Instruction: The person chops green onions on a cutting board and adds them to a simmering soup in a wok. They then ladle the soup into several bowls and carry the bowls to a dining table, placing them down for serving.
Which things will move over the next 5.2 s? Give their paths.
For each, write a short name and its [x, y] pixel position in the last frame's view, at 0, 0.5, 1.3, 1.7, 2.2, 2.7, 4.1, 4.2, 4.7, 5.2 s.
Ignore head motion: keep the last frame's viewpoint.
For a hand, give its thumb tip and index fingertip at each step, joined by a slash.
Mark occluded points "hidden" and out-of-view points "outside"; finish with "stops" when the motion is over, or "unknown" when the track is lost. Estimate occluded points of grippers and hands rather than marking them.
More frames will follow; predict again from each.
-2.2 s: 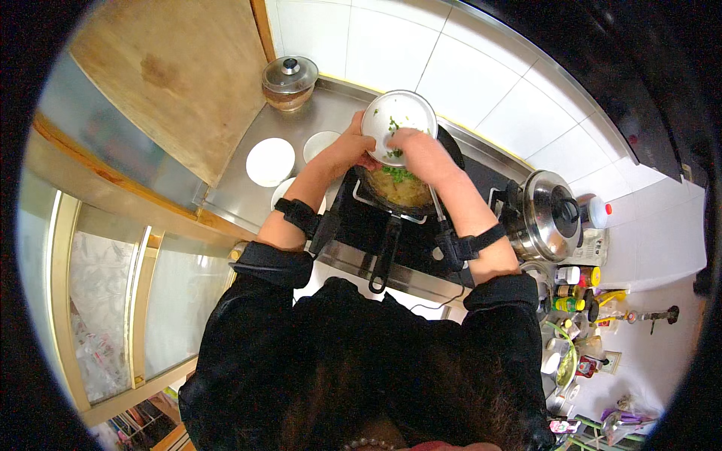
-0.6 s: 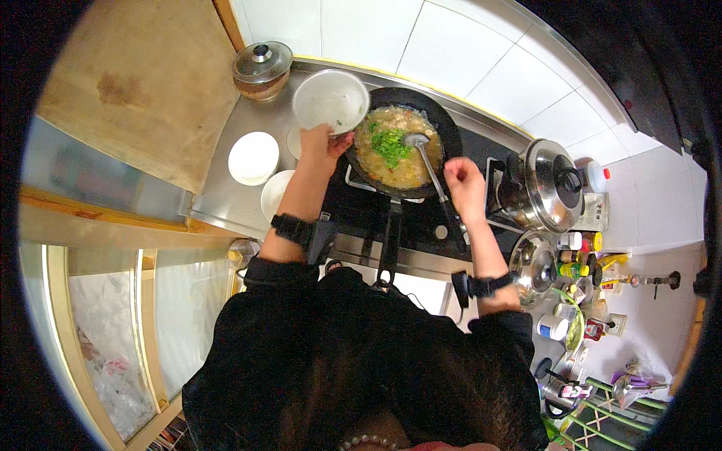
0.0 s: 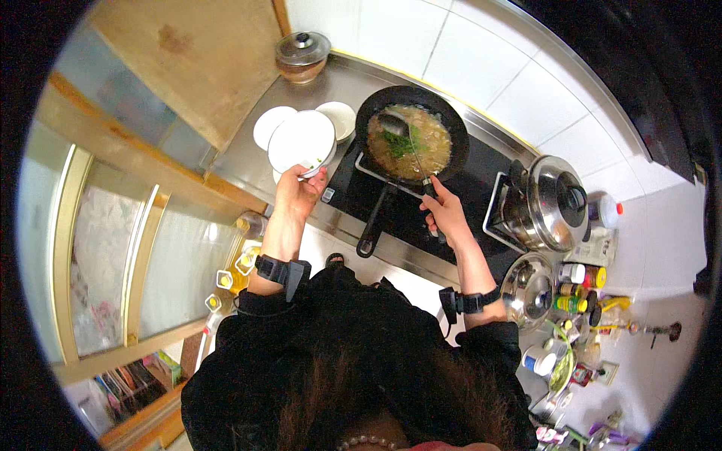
small white bowl: [302, 143] [276, 150] [330, 87] [343, 90] [344, 92] [338, 86] stops
metal ladle with black handle: [419, 165] [429, 170] [430, 159] [414, 167] [400, 170] [443, 153] [448, 149] [452, 161] [425, 169] [414, 163]
left hand: [304, 168]/[311, 165] [274, 172]/[280, 172] [318, 98]/[316, 98] [333, 97]/[334, 99] [331, 96]/[329, 97] [287, 118]/[297, 113] [306, 165]/[315, 155] [307, 162]/[316, 152] [316, 164]/[326, 155] [309, 169]/[319, 160]
right hand: [425, 199]/[434, 178] [433, 191]/[429, 192] [418, 185]/[440, 179] [405, 194]/[426, 190] [396, 222]/[413, 194] [434, 183]/[448, 169] [445, 187]/[457, 168] [446, 191]/[460, 178] [428, 196]/[442, 186] [423, 211]/[424, 181]

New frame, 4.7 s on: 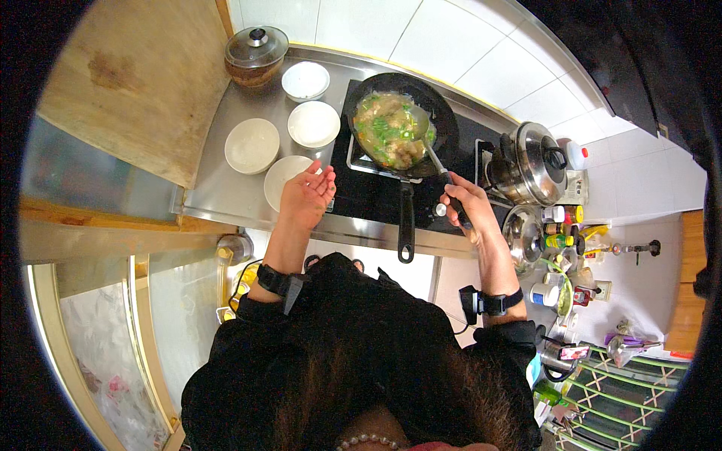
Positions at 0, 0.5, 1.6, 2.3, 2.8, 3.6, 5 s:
metal ladle with black handle: [435, 160] [417, 154] [463, 159] [445, 135] [439, 159] [449, 163] [423, 150]
left hand: [316, 176]/[319, 162] [309, 184]/[312, 169] [302, 190]/[296, 171] [305, 171]/[304, 155] [299, 162]/[303, 151] [293, 171]/[295, 159] [292, 208]/[290, 204]
right hand: [447, 188]/[448, 172] [434, 198]/[429, 169] [487, 196]/[482, 173] [452, 169]/[456, 150] [457, 190]/[458, 170] [473, 214]/[469, 186] [433, 172]/[434, 163]

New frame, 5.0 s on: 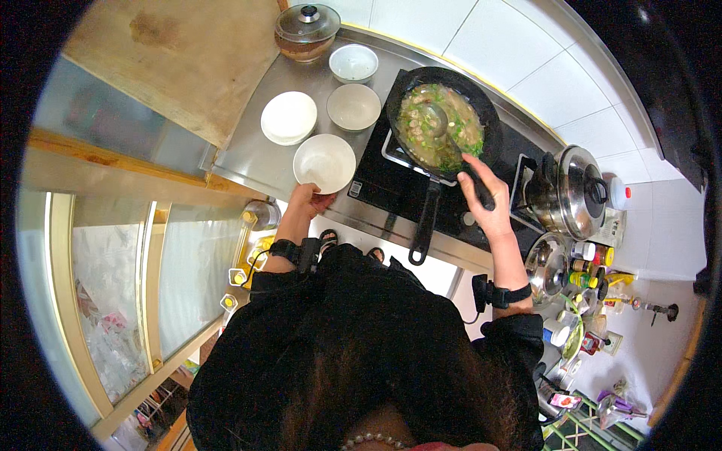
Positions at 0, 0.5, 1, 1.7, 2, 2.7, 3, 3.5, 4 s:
metal ladle with black handle: [457, 151] [490, 165] [486, 161] [507, 161] [530, 152] [478, 175] [503, 142] [485, 153] [503, 139]
large white serving bowl: [324, 163] [335, 153] [346, 137] [380, 118] [395, 115] [418, 121] [397, 116] [362, 116] [370, 114]
left hand: [319, 187]/[320, 183] [330, 176]/[352, 178] [331, 164]/[338, 155] [360, 130]/[347, 125] [380, 122]/[359, 116] [394, 128]/[384, 127] [372, 128]/[368, 125] [340, 133]/[338, 129] [347, 128]/[343, 125]
right hand: [464, 177]/[466, 168] [486, 206]/[485, 194] [508, 166]/[500, 164] [550, 175]/[540, 171] [582, 175]/[569, 166] [484, 243]/[481, 231] [517, 195]/[515, 186] [486, 154]/[482, 151] [543, 152]/[533, 148]

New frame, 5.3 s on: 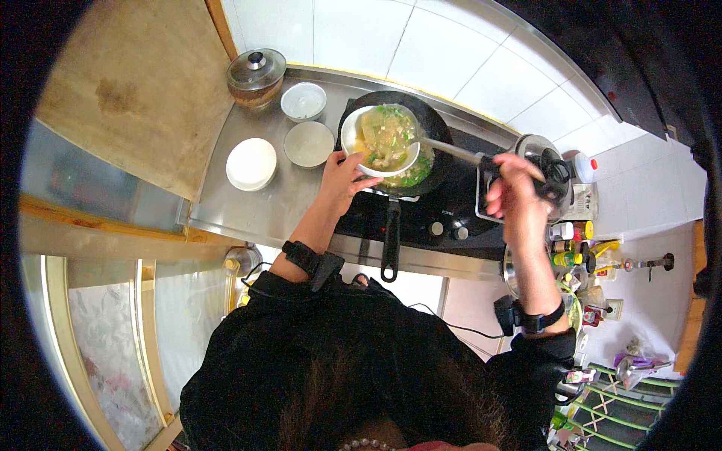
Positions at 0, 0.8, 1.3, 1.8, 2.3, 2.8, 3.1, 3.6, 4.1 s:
metal ladle with black handle: [457, 152] [404, 162] [425, 170] [428, 183] [431, 165] [452, 142] [459, 120] [464, 113] [447, 90]
large white serving bowl: [379, 142] [305, 179] [294, 204] stops
left hand: [360, 153]/[354, 154] [294, 198]/[295, 188] [287, 221]/[289, 217] [269, 215]/[261, 208] [275, 203]/[271, 190] [286, 196]/[284, 183] [287, 195]/[284, 181] [286, 191]/[283, 178] [279, 192]/[276, 179]
right hand: [511, 165]/[496, 161] [469, 186]/[456, 177] [443, 199]/[442, 190] [441, 198]/[439, 193] [468, 168]/[460, 166] [503, 147]/[492, 144] [523, 129]/[510, 125] [534, 120]/[520, 114] [525, 92]/[508, 87]

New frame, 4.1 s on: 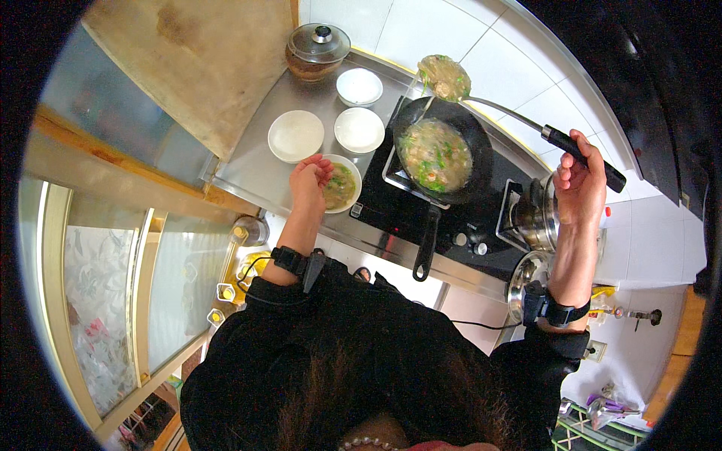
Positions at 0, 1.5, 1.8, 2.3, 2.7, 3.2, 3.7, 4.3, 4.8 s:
metal ladle with black handle: [518, 117] [452, 146] [476, 162] [459, 170] [479, 165] [508, 150] [434, 138] [369, 156] [462, 168]
left hand: [319, 170]/[318, 156] [288, 168]/[288, 167] [287, 166]/[288, 167] [304, 168]/[303, 157] [323, 157]/[326, 148] [324, 145]/[327, 136] [304, 142]/[308, 133] [301, 151]/[304, 141] [313, 150]/[317, 139]
right hand: [584, 140]/[569, 131] [478, 175]/[475, 168] [474, 187]/[475, 182] [489, 179]/[482, 177] [522, 183]/[514, 180] [561, 178]/[550, 170] [486, 159]/[477, 155] [365, 209]/[359, 190] [483, 200]/[480, 193]

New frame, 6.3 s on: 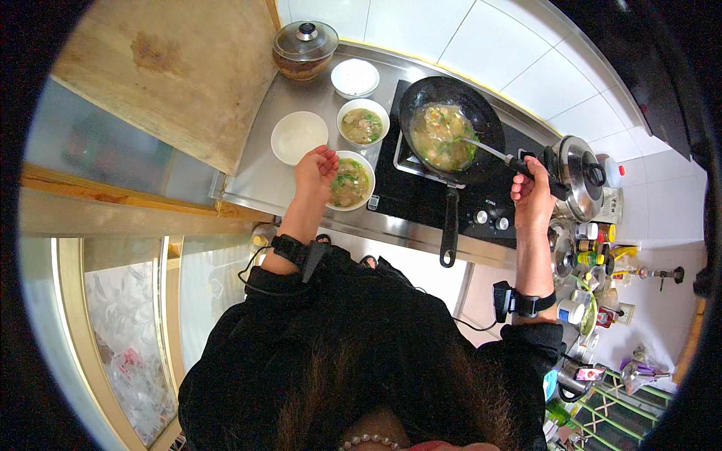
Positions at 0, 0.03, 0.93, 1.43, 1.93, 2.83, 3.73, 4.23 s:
metal ladle with black handle: [489, 149] [489, 149] [485, 153] [529, 126] [485, 162] [490, 153] [515, 152] [566, 126]
white serving bowl: [299, 138] [299, 138] [293, 118] [388, 118] [423, 131] [387, 122] [391, 114] [414, 120]
left hand: [324, 160]/[324, 147] [324, 160]/[323, 147] [288, 146]/[282, 131] [376, 131]/[357, 120] [404, 140]/[396, 134] [369, 140]/[366, 132] [373, 126]/[368, 122] [396, 128]/[384, 121]
right hand: [533, 162]/[525, 158] [534, 162]/[526, 157] [532, 169]/[523, 165] [588, 155]/[574, 145] [521, 196]/[511, 189] [487, 179]/[488, 170] [559, 166]/[549, 160] [626, 149]/[611, 136]

